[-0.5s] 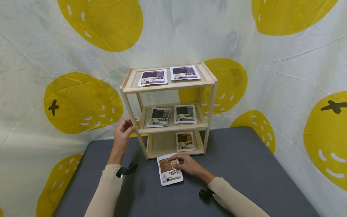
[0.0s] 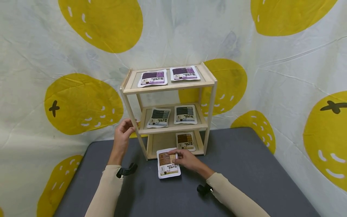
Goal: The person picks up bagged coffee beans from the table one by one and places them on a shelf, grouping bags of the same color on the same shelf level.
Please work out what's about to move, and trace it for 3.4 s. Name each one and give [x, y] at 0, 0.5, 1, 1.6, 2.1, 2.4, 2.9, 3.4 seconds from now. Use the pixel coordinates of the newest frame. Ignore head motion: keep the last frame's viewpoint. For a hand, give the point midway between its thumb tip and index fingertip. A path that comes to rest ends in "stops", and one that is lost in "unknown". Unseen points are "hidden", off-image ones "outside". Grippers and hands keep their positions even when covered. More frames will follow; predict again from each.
orange-brown and white coffee bag: [169, 163] [168, 156] [167, 149] [166, 144] stops
right hand: [173, 158] [174, 150] [175, 145] [175, 140] stops

